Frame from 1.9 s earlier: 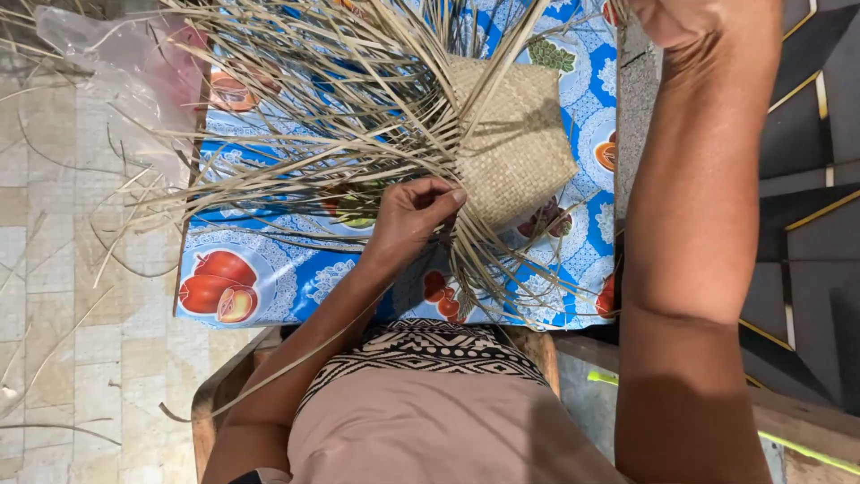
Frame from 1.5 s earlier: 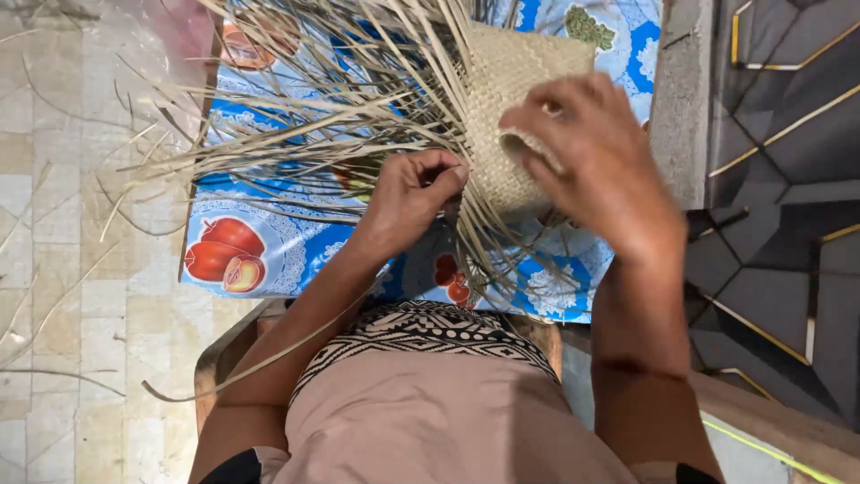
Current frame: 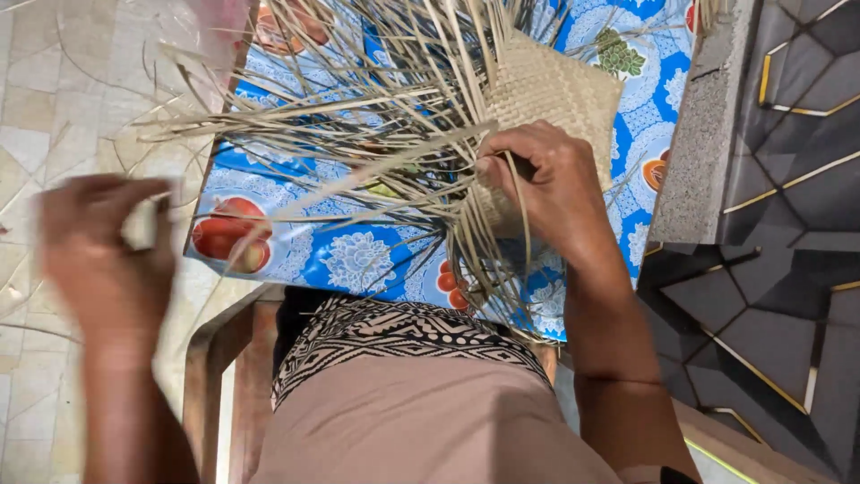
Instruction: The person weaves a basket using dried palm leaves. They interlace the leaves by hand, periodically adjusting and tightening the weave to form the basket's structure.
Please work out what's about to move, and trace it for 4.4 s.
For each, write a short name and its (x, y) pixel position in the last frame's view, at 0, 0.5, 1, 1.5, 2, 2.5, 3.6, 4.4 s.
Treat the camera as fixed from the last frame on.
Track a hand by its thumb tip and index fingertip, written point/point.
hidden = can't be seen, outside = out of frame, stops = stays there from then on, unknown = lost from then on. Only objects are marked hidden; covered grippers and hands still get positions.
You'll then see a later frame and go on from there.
left hand: (186, 212)/(187, 194) (467, 174)/(475, 166) (479, 172)/(485, 162) (486, 163)/(490, 163) (478, 168)/(483, 174) (474, 166)/(482, 173) (485, 178)/(491, 174) (478, 167)/(469, 139)
right hand: (481, 154)/(482, 155) (484, 150)/(483, 150) (479, 163)/(475, 161) (488, 180)/(473, 174) outside/(567, 7) (472, 139)/(478, 148) (662, 165)/(667, 152) (471, 149)/(473, 147)

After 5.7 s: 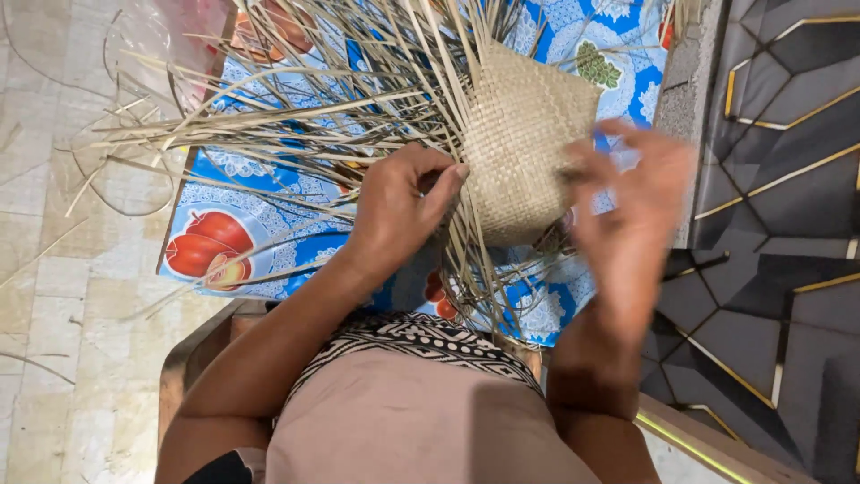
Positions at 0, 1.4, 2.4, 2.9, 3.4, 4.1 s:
partly woven palm leaf basket: (517, 141) (539, 130) (539, 135) (556, 152) (547, 165) (542, 151)
left hand: (461, 168)/(459, 179) (474, 190)/(476, 207) (481, 179)/(485, 173) (482, 191)/(491, 186) (489, 195)/(495, 183) (471, 167)/(467, 180)
right hand: (596, 167)/(570, 150) (472, 172)/(469, 156) (488, 207)/(478, 208) (476, 102)/(473, 130) (413, 170)/(439, 174) (279, 282)/(282, 255)

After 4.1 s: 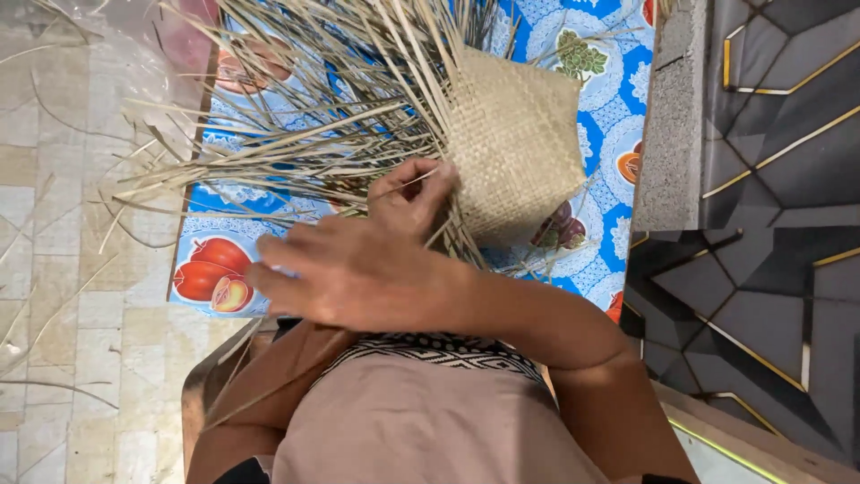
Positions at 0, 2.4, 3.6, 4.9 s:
partly woven palm leaf basket: (505, 141) (519, 113) (506, 68) (506, 108)
right hand: (259, 294)/(259, 268) (466, 170)/(561, 90) (610, 188)/(637, 102) (563, 136)/(567, 104)

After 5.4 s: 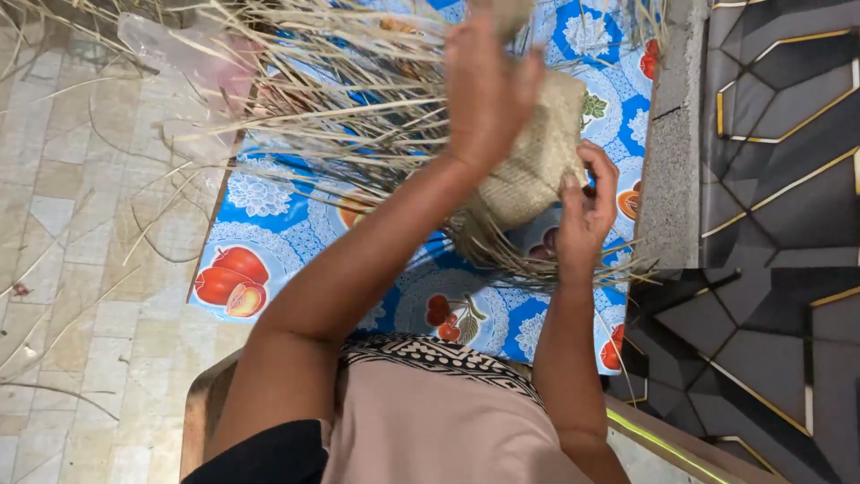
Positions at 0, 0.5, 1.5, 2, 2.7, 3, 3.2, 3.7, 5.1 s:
partly woven palm leaf basket: (527, 148) (537, 145) (602, 161) (597, 176) (566, 204) (557, 213) (559, 203) (507, 177) (500, 158)
left hand: (541, 46)/(517, 18) (629, 197)/(650, 178) (571, 330)/(579, 330) (561, 166)/(531, 79) (493, 218)/(478, 137) (488, 224)/(471, 150) (484, 213)/(469, 134) (401, 211)/(386, 169) (458, 203)/(453, 226)
right hand: (572, 178)/(579, 152) (611, 249)/(602, 248) (654, 191)/(677, 150) (646, 206)/(678, 166) (633, 267)/(656, 237) (626, 269)/(651, 238) (625, 260)/(650, 228) (550, 205)/(555, 171) unknown

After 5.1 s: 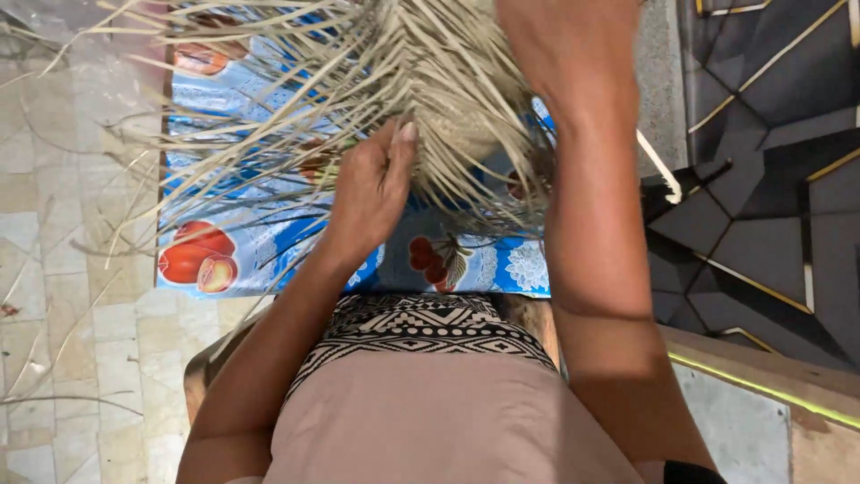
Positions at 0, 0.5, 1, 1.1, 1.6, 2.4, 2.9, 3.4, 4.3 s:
partly woven palm leaf basket: (457, 81) (459, 108) (480, 120) (475, 114) (312, 199) (306, 103) (266, 76) (383, 22) (401, 49)
left hand: (409, 133)/(413, 162) (428, 149)/(436, 151) (381, 151)/(401, 104) (394, 157)/(405, 114) (169, 337)/(175, 290) (194, 138)/(191, 119) (122, 63)/(161, 45) outside (373, 99)/(391, 75)

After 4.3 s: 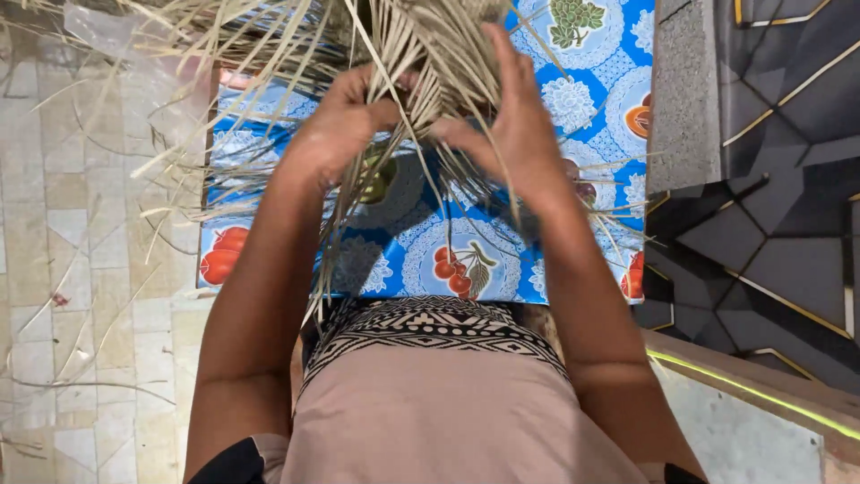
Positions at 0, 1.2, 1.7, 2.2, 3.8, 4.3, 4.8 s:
partly woven palm leaf basket: (430, 60) (533, 49) (484, 80) (492, 92) (502, 112) (452, 126) (516, 92)
left hand: (403, 113)/(421, 89) (399, 65)/(419, 32) (268, 151)/(292, 97) unknown
right hand: (431, 122)/(490, 26) (681, 76)/(700, 55) (513, 203)/(509, 182) (487, 211)/(491, 188) (587, 145)/(567, 110) (578, 121)/(560, 115) (662, 122)/(650, 118)

